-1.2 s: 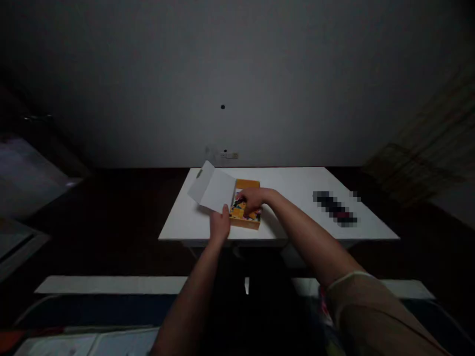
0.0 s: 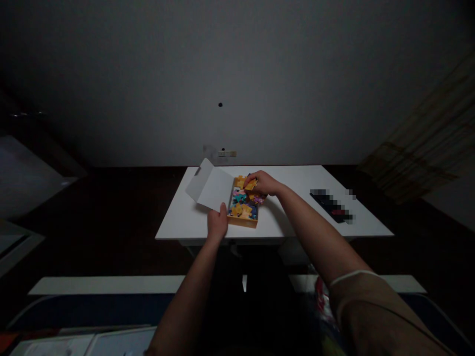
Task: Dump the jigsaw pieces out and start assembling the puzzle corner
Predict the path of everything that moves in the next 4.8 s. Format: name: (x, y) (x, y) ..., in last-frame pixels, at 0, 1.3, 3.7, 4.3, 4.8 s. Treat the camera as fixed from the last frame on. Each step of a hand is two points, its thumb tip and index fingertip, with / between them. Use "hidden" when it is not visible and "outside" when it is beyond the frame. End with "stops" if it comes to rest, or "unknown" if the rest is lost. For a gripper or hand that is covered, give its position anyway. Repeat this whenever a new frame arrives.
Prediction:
orange cardboard puzzle box with white lid: (232, 199) (226, 176) (247, 167) outside (460, 338)
pile of colorful jigsaw pieces: (247, 192) (266, 203) (270, 198) stops
left hand: (225, 204)/(229, 212) (219, 189)/(224, 194) (227, 186)/(228, 187) (263, 214)/(259, 194) (260, 214)/(260, 198)
right hand: (246, 193)/(245, 188) (277, 199)/(271, 192) (251, 207)/(247, 203) outside (414, 342)/(416, 354)

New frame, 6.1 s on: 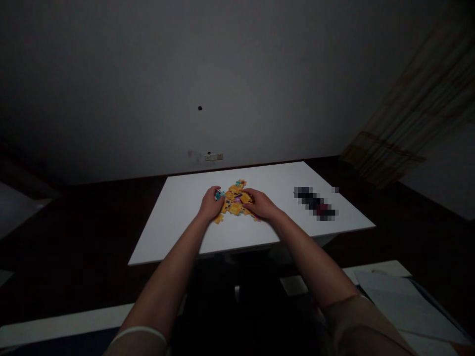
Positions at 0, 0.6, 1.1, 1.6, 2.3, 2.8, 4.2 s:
left hand: (223, 198)/(222, 189) (234, 183)/(230, 182) (231, 189)/(234, 181) (224, 198)/(224, 185) (213, 190)/(216, 189) (225, 206)/(228, 192) (212, 185)/(212, 178)
right hand: (245, 204)/(241, 191) (236, 188)/(233, 182) (238, 194)/(235, 188) (237, 184)/(236, 186) (227, 216)/(218, 198) (237, 190)/(230, 188) (246, 186)/(242, 188)

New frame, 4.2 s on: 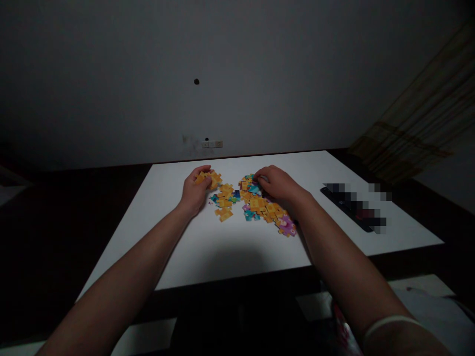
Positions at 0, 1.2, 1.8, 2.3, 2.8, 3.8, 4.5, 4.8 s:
pile of colorful jigsaw pieces: (254, 203) (279, 190) (279, 191) stops
left hand: (211, 177)/(211, 167) (274, 201)/(278, 191) (268, 191)/(273, 187) (264, 181)/(263, 178) (263, 188)/(265, 188) (244, 179)/(246, 171) (252, 185)/(256, 175) (262, 197)/(263, 181)
right hand: (261, 180)/(254, 182) (286, 207)/(286, 191) (304, 190)/(300, 184) (327, 185)/(309, 185) unknown

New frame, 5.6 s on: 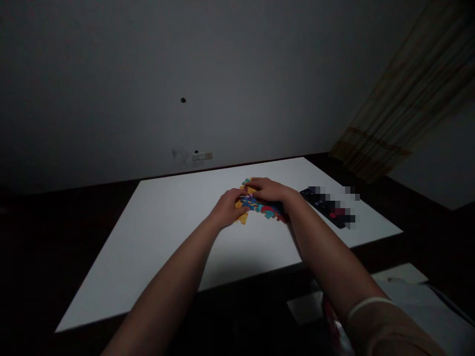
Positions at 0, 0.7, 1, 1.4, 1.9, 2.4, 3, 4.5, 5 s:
left hand: (249, 209)/(250, 194) (249, 203)/(253, 190) (247, 201)/(254, 191) (240, 192)/(244, 188) (231, 194)/(238, 189) (242, 208)/(248, 190) (249, 204)/(249, 188) unknown
right hand: (252, 193)/(244, 186) (259, 181)/(260, 180) (261, 179)/(262, 185) (263, 176)/(262, 177) (268, 182)/(264, 182) (267, 184)/(261, 181) unknown

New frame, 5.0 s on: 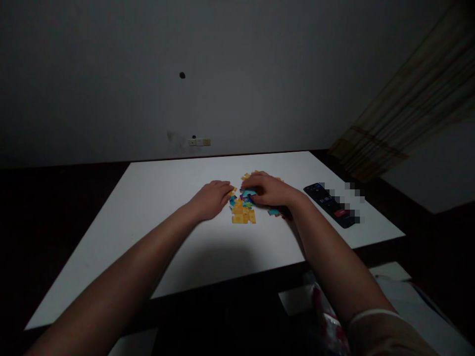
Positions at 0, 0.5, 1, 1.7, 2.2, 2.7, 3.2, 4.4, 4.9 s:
pile of colorful jigsaw pieces: (254, 200) (252, 203) (251, 202) (252, 202) (259, 189) (263, 191) (266, 193) (266, 197) (266, 192)
purple and teal jigsaw piece: (232, 191) (223, 187) (216, 192) (215, 192) (213, 194) (218, 200) (218, 200) hidden (219, 201)
left hand: (230, 196)/(238, 191) (221, 190)/(227, 187) (209, 195)/(212, 198) (206, 194)/(210, 192) (215, 195)/(215, 194) (215, 195)/(206, 202) (216, 195)/(208, 202) unknown
right hand: (256, 197)/(242, 188) (258, 196)/(245, 191) (257, 195)/(245, 190) (259, 196)/(245, 189) (240, 218)/(236, 210) unknown

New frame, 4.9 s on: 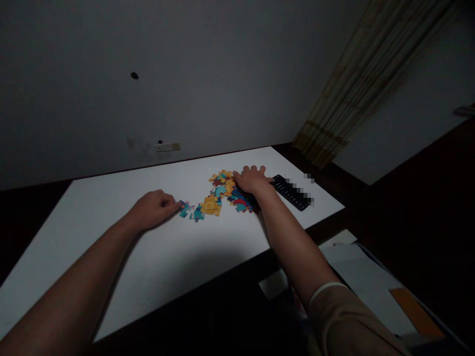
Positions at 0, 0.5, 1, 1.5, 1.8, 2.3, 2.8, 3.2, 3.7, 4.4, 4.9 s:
blue and yellow patterned jigsaw piece: hidden hidden hidden (210, 206) (200, 199) (193, 199) (190, 201) (192, 205) hidden hidden hidden
dark blue jigsaw piece with yellow back: hidden hidden (211, 203) (214, 202) (208, 190) (210, 186) (212, 183) (213, 202) (201, 200) (203, 209) (209, 207)
left hand: (180, 204)/(167, 214) (180, 205)/(167, 214) (181, 206)/(168, 216) (187, 209)/(175, 217) (194, 209)/(197, 201) (189, 202)/(196, 196) (186, 203)/(193, 195) (187, 206)/(193, 201) (192, 210)/(198, 205) (198, 213)/(201, 198) (212, 220)/(213, 195)
right hand: (235, 171)/(244, 171) (230, 173)/(239, 170) (213, 209)/(207, 192) (214, 212)/(206, 207) (207, 200)/(207, 199) unknown

